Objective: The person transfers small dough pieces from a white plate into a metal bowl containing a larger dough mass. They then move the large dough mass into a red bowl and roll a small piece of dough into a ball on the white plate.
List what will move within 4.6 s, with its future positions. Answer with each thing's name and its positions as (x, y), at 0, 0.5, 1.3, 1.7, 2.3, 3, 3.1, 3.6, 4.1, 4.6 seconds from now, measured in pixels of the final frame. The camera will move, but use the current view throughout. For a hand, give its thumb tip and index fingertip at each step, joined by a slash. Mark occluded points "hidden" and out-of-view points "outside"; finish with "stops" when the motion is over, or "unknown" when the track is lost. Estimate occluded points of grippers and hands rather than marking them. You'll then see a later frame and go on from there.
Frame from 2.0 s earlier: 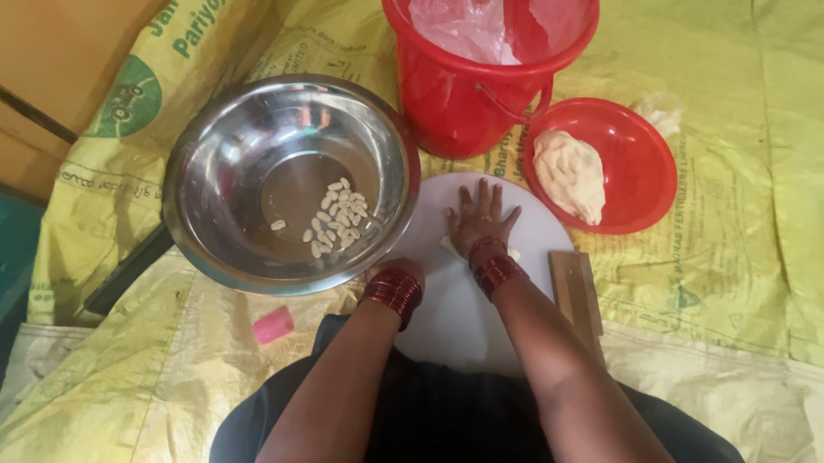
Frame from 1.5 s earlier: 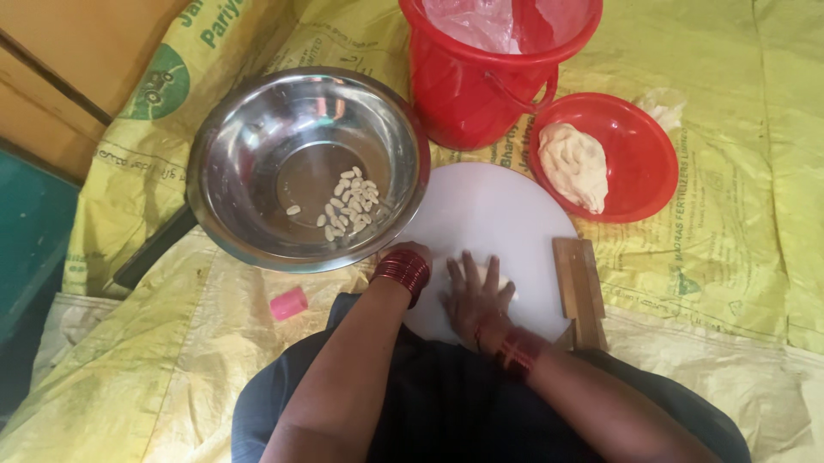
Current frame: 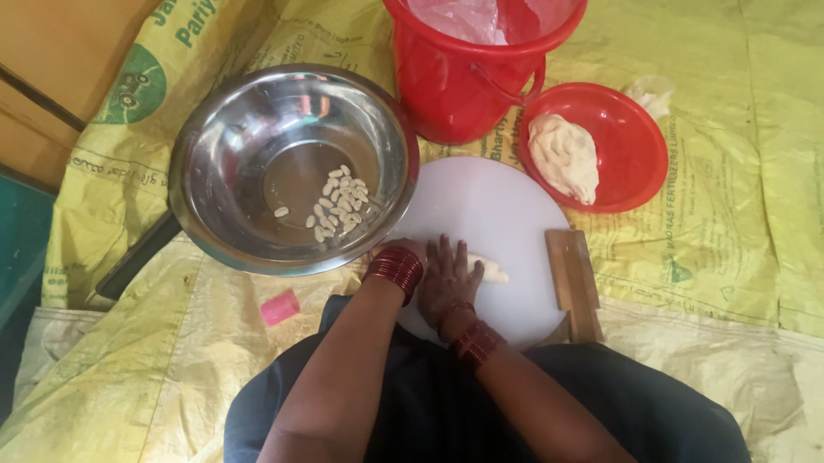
rolled dough log: (480, 268) (461, 244) (465, 240) (475, 278) (471, 227) (479, 248) (480, 261) (472, 258) (478, 253) (477, 260)
left hand: (416, 262)/(412, 261) (410, 280)/(408, 272) (402, 290)/(403, 275) (410, 269)/(408, 263) (408, 274)/(406, 270) (420, 256)/(421, 250) (419, 259)/(414, 258) (490, 274)/(481, 239) (486, 212)/(465, 187) (483, 221)/(481, 193)
right hand: (425, 278)/(434, 240) (471, 228)/(489, 211) (470, 227)/(462, 208) (445, 318)/(453, 269) (449, 180)/(472, 156) (440, 236)/(451, 205) (441, 255)/(455, 225) (487, 259)/(506, 236) (489, 214)/(502, 187) (484, 217)/(491, 188)

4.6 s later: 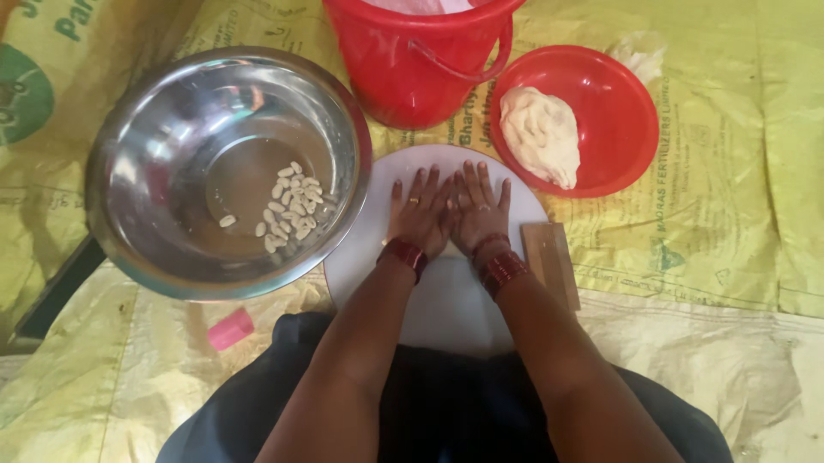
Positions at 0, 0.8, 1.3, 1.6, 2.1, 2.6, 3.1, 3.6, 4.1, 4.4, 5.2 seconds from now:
rolled dough log: (448, 250) (445, 405) (456, 406) (425, 401) (367, 442) (357, 443) outside (380, 438) (383, 409) outside outside
small dough piece: hidden hidden hidden hidden hidden hidden hidden hidden (477, 247) (456, 266) (432, 269)
left hand: (450, 209)/(448, 177) (456, 305)/(447, 263) (450, 298)/(446, 283) (449, 295)/(449, 269) (476, 285)/(464, 243) (471, 281)/(471, 257) (474, 276)/(467, 269) (470, 273)/(470, 259) (461, 269)/(461, 260) (436, 231)/(457, 212) (343, 229)/(413, 195)
right hand: (453, 202)/(459, 170) (448, 299)/(451, 253) (517, 271)/(509, 247) (479, 285)/(485, 270) (477, 272)/(471, 263) (475, 275)/(481, 262) (473, 277)/(481, 273) (479, 261)/(475, 254) (486, 246)/(482, 239) (469, 267)/(460, 251) (450, 314)/(402, 267)

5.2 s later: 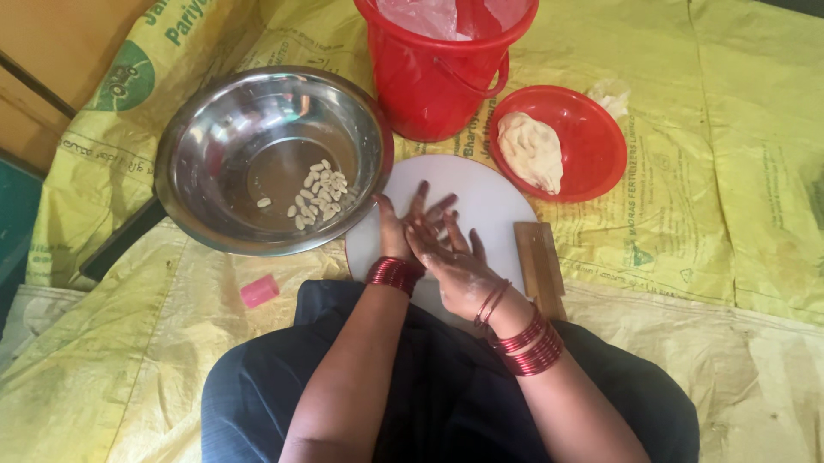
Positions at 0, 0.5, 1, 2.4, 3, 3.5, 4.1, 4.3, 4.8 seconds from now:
rolled dough log: (428, 263) (428, 263) (428, 263) (409, 265) (398, 264) stops
small dough piece: (437, 235) (424, 236) hidden (463, 226) stops
left hand: (368, 193)/(424, 180) (359, 198)/(412, 177) (394, 190)/(421, 184) (466, 270)/(461, 262) (432, 207)/(469, 208) (387, 198)/(448, 188) (389, 197)/(444, 186) (376, 196)/(432, 182) (385, 193)/(445, 180)
right hand: (450, 274)/(413, 228) (459, 272)/(430, 222) (442, 234)/(445, 222) (470, 261)/(470, 256) (460, 248)/(461, 238) (428, 271)/(432, 229) (424, 267)/(435, 218) (422, 278)/(428, 222) (434, 261)/(439, 213)

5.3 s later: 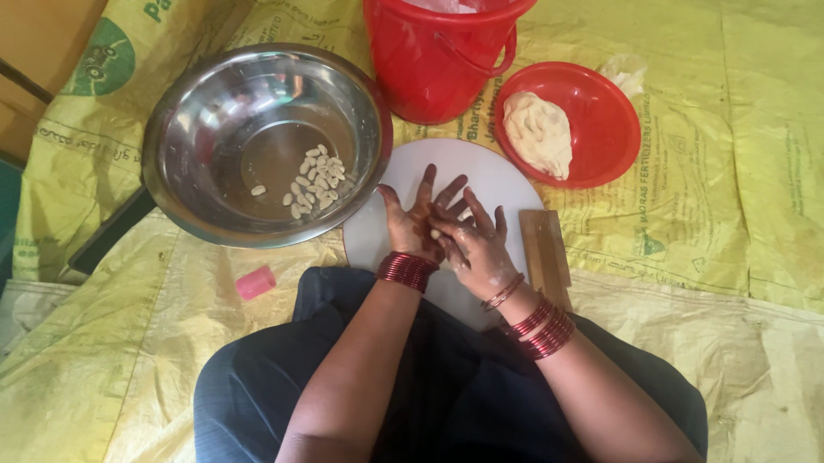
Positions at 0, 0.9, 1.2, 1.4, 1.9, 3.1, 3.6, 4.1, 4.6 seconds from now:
small dough piece: (435, 234) (462, 228) stops
small dough piece: hidden hidden hidden hidden (466, 238) hidden (438, 231) (434, 233) (429, 236)
left hand: (375, 187)/(435, 167) (453, 267)/(449, 240) (457, 272)/(455, 247) (464, 266)/(459, 253) (459, 236)/(460, 228) (377, 180)/(443, 163) (374, 185)/(440, 167) (380, 183)/(447, 168) (374, 188)/(436, 168)
right hand: (445, 243)/(434, 223) (469, 254)/(466, 250) (464, 251)/(466, 250) (465, 255)/(467, 253) (482, 242)/(469, 231) (460, 293)/(427, 234) (465, 284)/(447, 215) (453, 277)/(436, 209) (440, 249)/(436, 201)

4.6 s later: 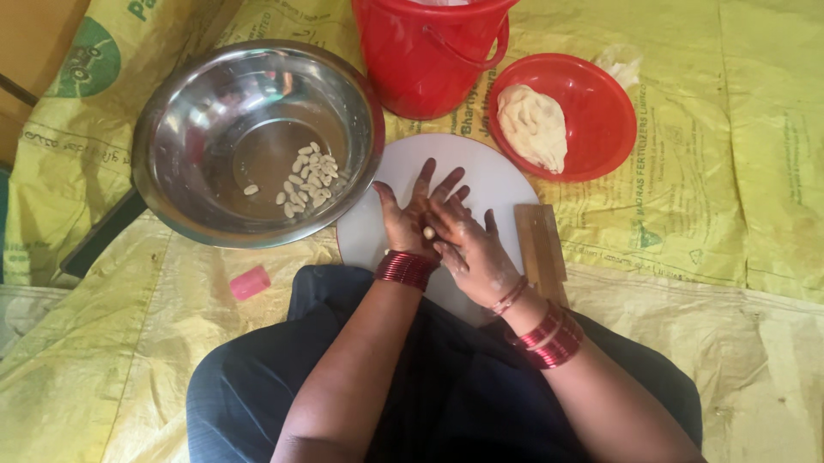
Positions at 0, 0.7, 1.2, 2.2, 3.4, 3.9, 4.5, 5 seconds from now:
rolled dough log: (396, 255) (405, 256) (404, 255) (396, 248) (402, 250) (440, 261) stops
small dough piece: (429, 233) (452, 232) (464, 232) stops
left hand: (373, 185)/(436, 164) (452, 262)/(450, 243) (451, 264)/(447, 245) (454, 223)/(453, 217) (460, 255)/(460, 251) (437, 190)/(467, 213) (364, 176)/(434, 155) (383, 177)/(456, 163)
right hand: (440, 246)/(435, 197) (482, 236)/(487, 226) (464, 253)/(463, 246) (467, 231)/(461, 210) (464, 267)/(468, 267) (466, 244)/(461, 236) (452, 259)/(425, 218) (457, 256)/(432, 202)

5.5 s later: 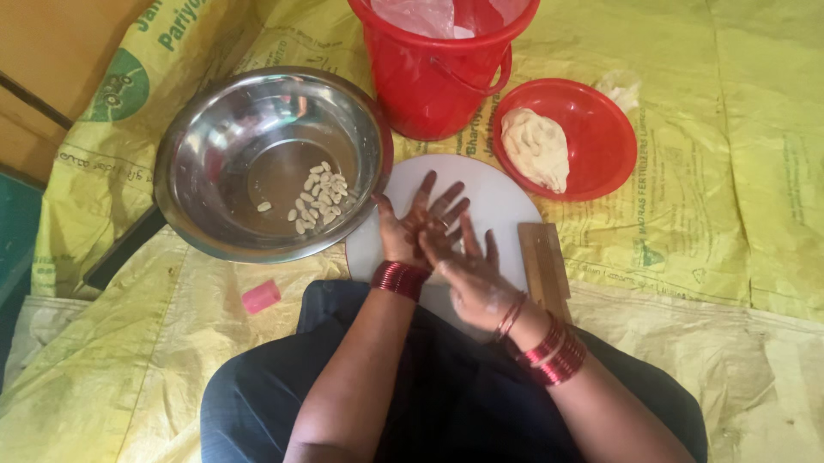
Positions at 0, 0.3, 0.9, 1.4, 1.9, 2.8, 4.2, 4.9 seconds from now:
rolled dough log: (436, 271) (436, 271) (436, 271) (436, 271) (436, 271) (397, 263) (397, 266) hidden
small dough piece: hidden hidden (434, 236) (433, 240) (431, 245) (467, 241) hidden hidden
small dough piece: hidden hidden hidden hidden hidden hidden (456, 253) (420, 234)
left hand: (372, 194)/(437, 175) (381, 195)/(447, 178) (378, 200)/(441, 182) (385, 201)/(449, 184) (385, 204)/(443, 188) (444, 274)/(440, 253) (456, 276)/(447, 259) (369, 188)/(435, 173)
right hand: (458, 276)/(423, 226) (453, 277)/(425, 222) (461, 272)/(437, 216) (455, 274)/(430, 221) (437, 254)/(420, 221) (463, 256)/(470, 258) (465, 246)/(459, 237) (437, 255)/(422, 236)

